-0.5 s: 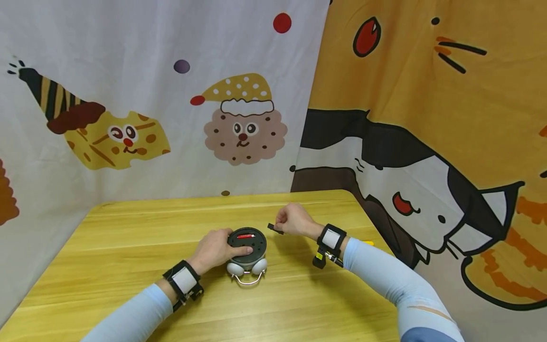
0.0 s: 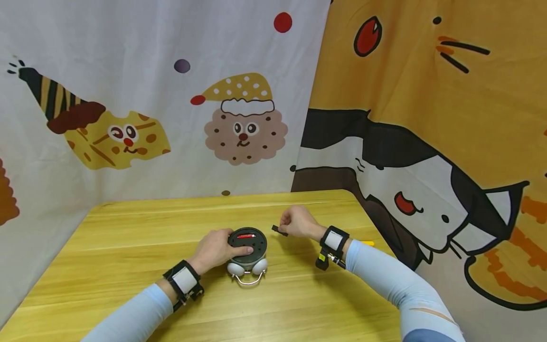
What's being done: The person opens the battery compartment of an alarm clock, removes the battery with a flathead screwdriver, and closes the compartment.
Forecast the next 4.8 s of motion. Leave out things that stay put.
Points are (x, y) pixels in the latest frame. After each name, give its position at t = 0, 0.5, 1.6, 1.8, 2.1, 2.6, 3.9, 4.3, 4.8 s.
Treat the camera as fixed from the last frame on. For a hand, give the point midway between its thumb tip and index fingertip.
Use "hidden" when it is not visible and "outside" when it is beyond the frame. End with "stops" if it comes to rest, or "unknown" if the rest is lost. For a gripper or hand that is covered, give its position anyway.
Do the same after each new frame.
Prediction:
small black battery cover: (279, 231) (287, 235) (292, 240) stops
right hand: (283, 231) (289, 234) (295, 237) (295, 239) (296, 240) (295, 242) (296, 239) (299, 237) (301, 236)

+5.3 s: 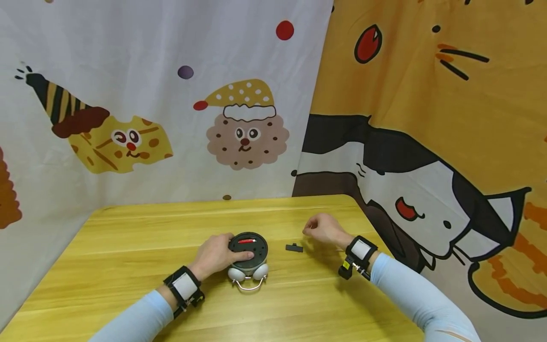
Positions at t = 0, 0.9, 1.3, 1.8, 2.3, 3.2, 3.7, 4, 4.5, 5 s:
right hand: (307, 234) (320, 229) (324, 229) (332, 230) (337, 239) (348, 249) (355, 252) (360, 253) stops

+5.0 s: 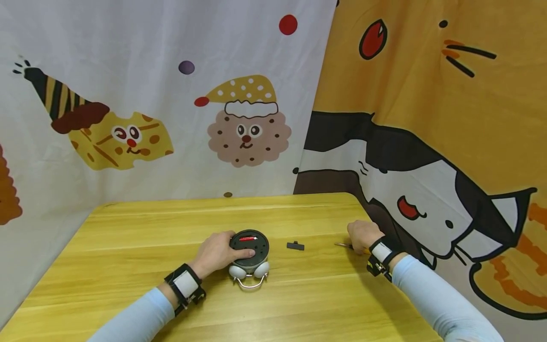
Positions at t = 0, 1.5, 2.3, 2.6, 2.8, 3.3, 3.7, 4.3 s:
yellow-handled flathead screwdriver: (356, 247) (345, 234) (335, 218) (333, 217) (332, 217) (325, 216) (321, 212) (322, 219)
right hand: (363, 248) (351, 238) (336, 221) (335, 218) (333, 217) (328, 217) (323, 208) (324, 204)

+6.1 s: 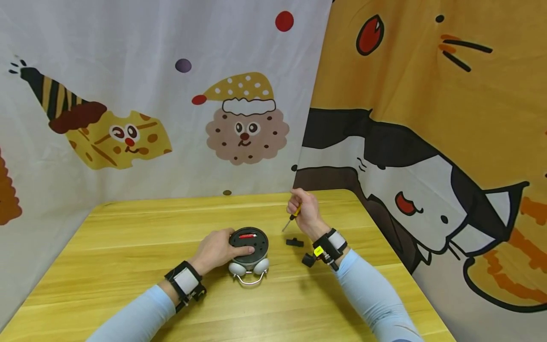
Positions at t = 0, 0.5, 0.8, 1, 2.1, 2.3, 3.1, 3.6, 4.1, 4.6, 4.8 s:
yellow-handled flathead screwdriver: (296, 213) (292, 216) (286, 217) (284, 215) (274, 215) (273, 216) (267, 219) stops
right hand: (300, 197) (297, 199) (292, 199) (290, 197) (277, 199) (276, 201) (266, 208) (261, 211) (260, 209) (274, 205) (277, 205)

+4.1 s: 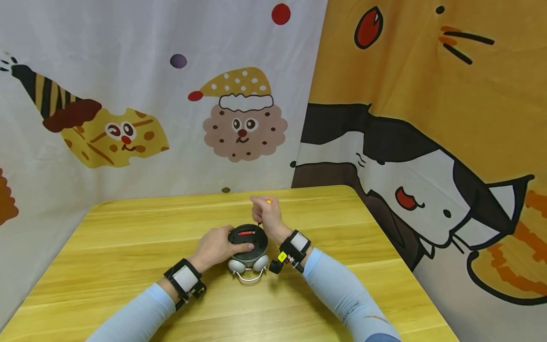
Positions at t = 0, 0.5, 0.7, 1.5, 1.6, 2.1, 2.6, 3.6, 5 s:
yellow-handled flathead screwdriver: (262, 218) (265, 218) (266, 219) (271, 220) (271, 220) (271, 218) (271, 216) (275, 215) (290, 213)
right hand: (259, 206) (272, 203) (275, 202) (285, 203) (284, 202) (284, 200) (285, 199) (288, 198) (294, 195)

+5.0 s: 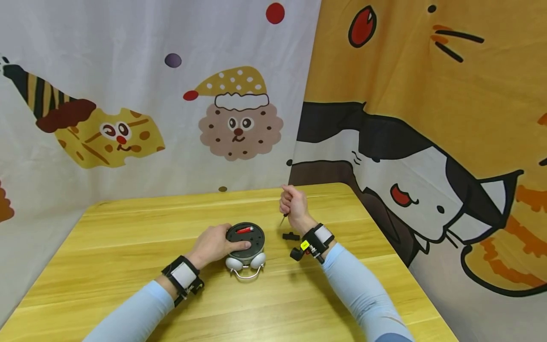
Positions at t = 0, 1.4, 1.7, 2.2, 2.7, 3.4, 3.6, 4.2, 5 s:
yellow-handled flathead screwdriver: (286, 211) (303, 212) (306, 212) (315, 217) (319, 221) (319, 225) stops
right hand: (290, 194) (299, 191) (303, 194) (312, 200) (316, 205) (314, 212) stops

